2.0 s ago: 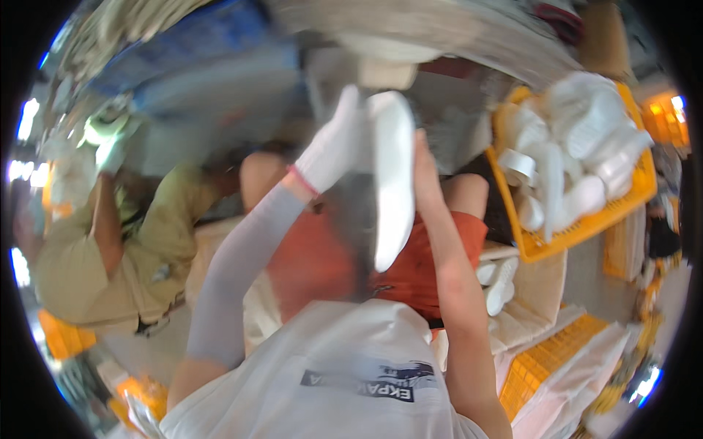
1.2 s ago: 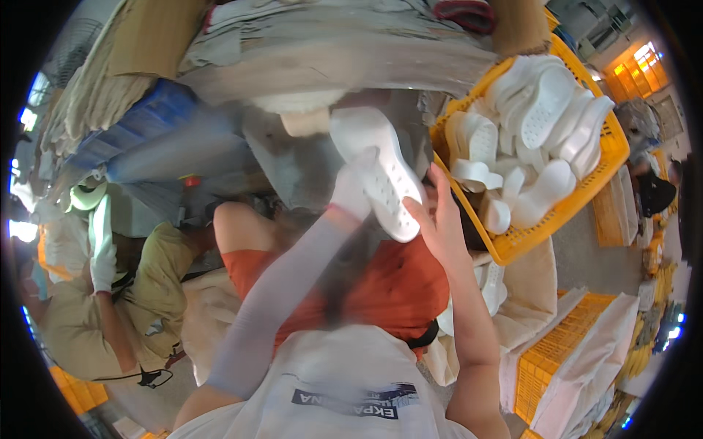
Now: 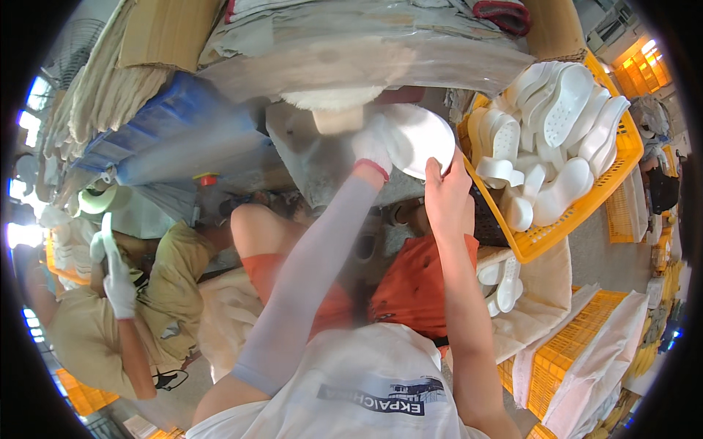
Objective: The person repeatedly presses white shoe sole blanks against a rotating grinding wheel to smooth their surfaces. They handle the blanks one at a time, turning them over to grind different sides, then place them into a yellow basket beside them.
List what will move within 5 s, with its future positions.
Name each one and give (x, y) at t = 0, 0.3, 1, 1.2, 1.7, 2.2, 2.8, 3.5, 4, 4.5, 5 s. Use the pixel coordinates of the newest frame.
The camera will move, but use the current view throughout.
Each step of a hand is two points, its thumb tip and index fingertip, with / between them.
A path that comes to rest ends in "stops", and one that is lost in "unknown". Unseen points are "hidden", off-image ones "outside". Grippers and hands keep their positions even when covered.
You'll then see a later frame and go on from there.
white shoe sole blank: (409, 138) (393, 132) (372, 168) (388, 164) (442, 185) (425, 159) (429, 159) (419, 186) (379, 202) (347, 178) (335, 180)
left hand: (388, 122)/(389, 123) (385, 137)/(376, 133) (374, 145)/(378, 145) (379, 145)/(385, 144) (429, 147)/(417, 137) (387, 130)/(411, 125) (386, 136)/(408, 135) (431, 177)/(388, 150) (372, 165)/(374, 163) (343, 139)/(366, 143) (346, 147)/(359, 146)
right hand: (435, 164)/(444, 143) (418, 144)/(417, 127) (381, 133)/(398, 118) (382, 159)/(403, 135) (450, 183)/(440, 171) (432, 151)/(439, 133) (435, 152)/(441, 127) (417, 186)/(404, 170) (410, 224)/(405, 215) (346, 189)/(367, 175) (360, 219)/(379, 212)

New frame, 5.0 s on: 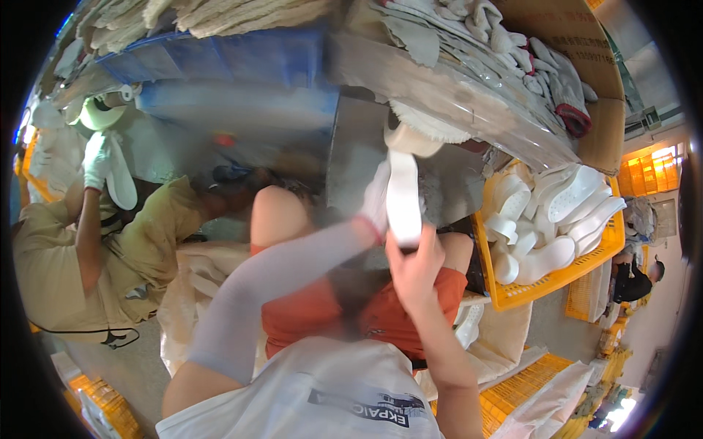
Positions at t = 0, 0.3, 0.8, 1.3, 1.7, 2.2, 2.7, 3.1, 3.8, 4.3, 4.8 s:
white shoe sole blank: (403, 198) (404, 207) (418, 202) (407, 190) (429, 210) (408, 217) (424, 224) (397, 221) hidden hidden hidden
white shoe sole blank: (501, 227) (501, 227) (501, 227) (501, 227) (501, 227) (501, 227) (501, 227) (501, 227) (454, 227) (430, 164) (397, 206)
left hand: (397, 165)/(406, 169) (393, 174)/(413, 185) (392, 146)/(413, 150) (380, 139)/(396, 153) (399, 151)/(413, 154) (376, 145)/(391, 151) (411, 191)/(399, 172) (395, 176)/(411, 180) (467, 210)/(473, 207) (422, 146)/(432, 145) (420, 164)/(415, 167)
right hand: (394, 237)/(414, 236) (394, 237)/(413, 227) (398, 181)/(411, 163) (403, 211)/(413, 208) (397, 173)/(411, 162) (418, 260)/(426, 225) (454, 240)/(445, 233) (412, 203)/(412, 198) (499, 275)/(517, 259) (455, 181)/(469, 172) (434, 164)/(441, 153)

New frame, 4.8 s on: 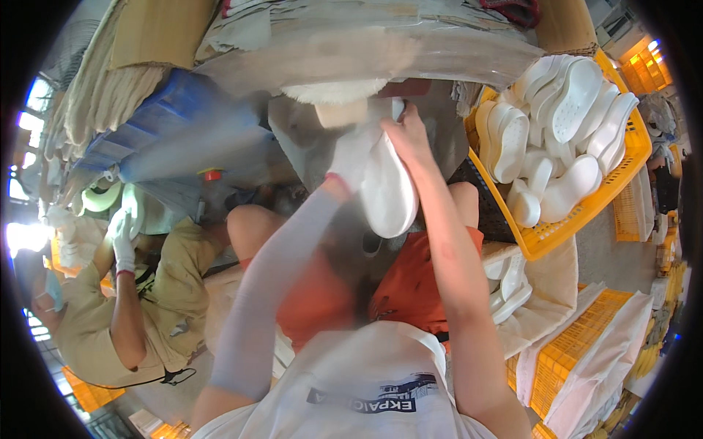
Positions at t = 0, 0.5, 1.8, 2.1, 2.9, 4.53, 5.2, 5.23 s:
white shoe sole blank: (388, 178) (412, 131) (377, 152) (418, 189) (403, 172) (412, 145) (408, 120) (408, 120)
left hand: (380, 130)/(381, 134) (393, 113)/(400, 113) (376, 140)/(379, 138) (398, 191)/(400, 176) (350, 142)/(389, 148) (372, 121)/(371, 111) (369, 118)/(381, 116) (374, 117)/(384, 115)
right hand: (394, 124)/(404, 110) (428, 154)/(440, 132) (382, 149)/(402, 127) (428, 201)/(419, 197) (377, 218)/(388, 205) (358, 172)/(363, 142) (376, 142)/(385, 129) (375, 142)/(385, 127)

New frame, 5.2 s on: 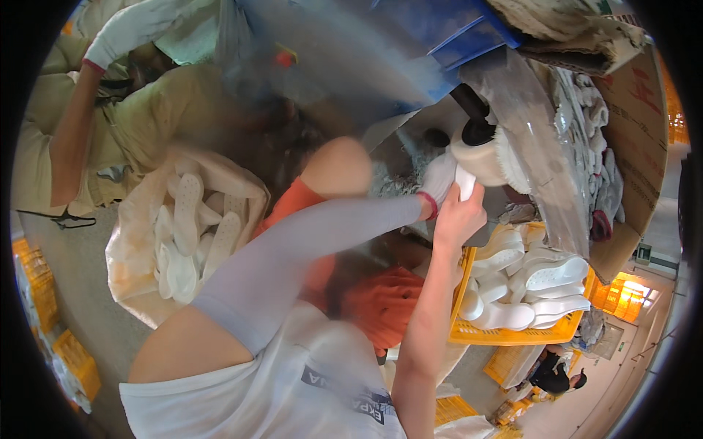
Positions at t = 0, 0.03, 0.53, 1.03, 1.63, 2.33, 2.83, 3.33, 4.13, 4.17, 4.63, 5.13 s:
white shoe sole blank: (464, 183) (464, 183) (434, 217) (429, 259) (425, 275) hidden hidden hidden hidden hidden hidden hidden
white shoe sole blank: (479, 297) (479, 297) (479, 297) (479, 297) (479, 297) (451, 216) (441, 164) (463, 205) (441, 174) (440, 173) (440, 206) (437, 187)
left hand: (453, 161)/(459, 167) (455, 163)/(462, 169) (428, 134)/(441, 150) (442, 196)/(439, 188) (451, 225)/(455, 231) (463, 200)/(466, 203) (432, 168)/(421, 153) (463, 179)/(463, 175) (440, 173)/(425, 156) (441, 177)/(427, 159) (455, 195)/(453, 193) (432, 144)/(430, 154)
right hand: (454, 189)/(467, 188) (454, 189)/(467, 187) (444, 250)/(449, 226) (454, 262)/(445, 248) (481, 280)/(482, 275) (460, 273)/(488, 266) (474, 189)/(476, 189) (474, 249)/(493, 243) (480, 197)/(473, 192) (479, 195)/(472, 192) (448, 219)/(474, 212) (432, 208)/(443, 211)

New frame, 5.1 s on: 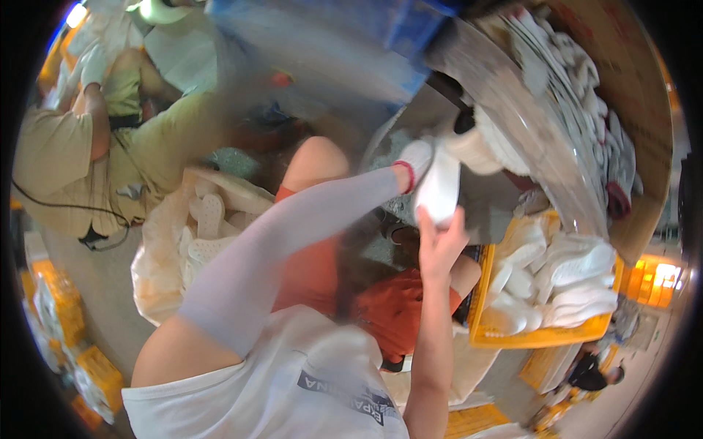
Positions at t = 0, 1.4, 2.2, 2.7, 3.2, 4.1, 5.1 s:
white shoe sole blank: (439, 184) (453, 174) (448, 210) (434, 184) (452, 372) hidden hidden
white shoe sole blank: (507, 316) (507, 316) (507, 316) (507, 316) (511, 318) (450, 165) (454, 168)
left hand: (433, 143)/(434, 154) (437, 149)/(449, 167) (458, 159)/(467, 160) (410, 119)/(429, 129) (498, 286)/(482, 303) (442, 176)/(437, 161) (432, 150)/(421, 137)
right hand: (428, 204)/(442, 206) (446, 183)/(455, 187) (446, 238)/(438, 224) (453, 206)/(445, 186) (502, 329)/(519, 325) (481, 180)/(485, 181) (489, 200)/(489, 187)

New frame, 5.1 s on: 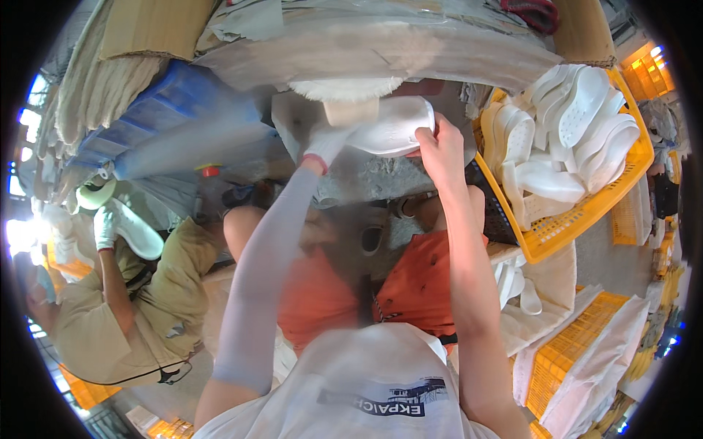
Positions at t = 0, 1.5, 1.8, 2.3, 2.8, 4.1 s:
white shoe sole blank: (384, 125) (374, 168) (389, 176) (386, 127) (383, 147) (370, 177)
left hand: (358, 126)/(345, 121) (344, 121)/(358, 126) (357, 127)/(385, 125) (357, 116)/(379, 120) (356, 119)/(365, 126) (317, 122)/(334, 114)
right hand: (421, 129)/(416, 118) (355, 199)/(371, 184) (362, 204)/(383, 184) (367, 144)/(382, 129) (369, 178)/(382, 166) (376, 211)/(381, 176)

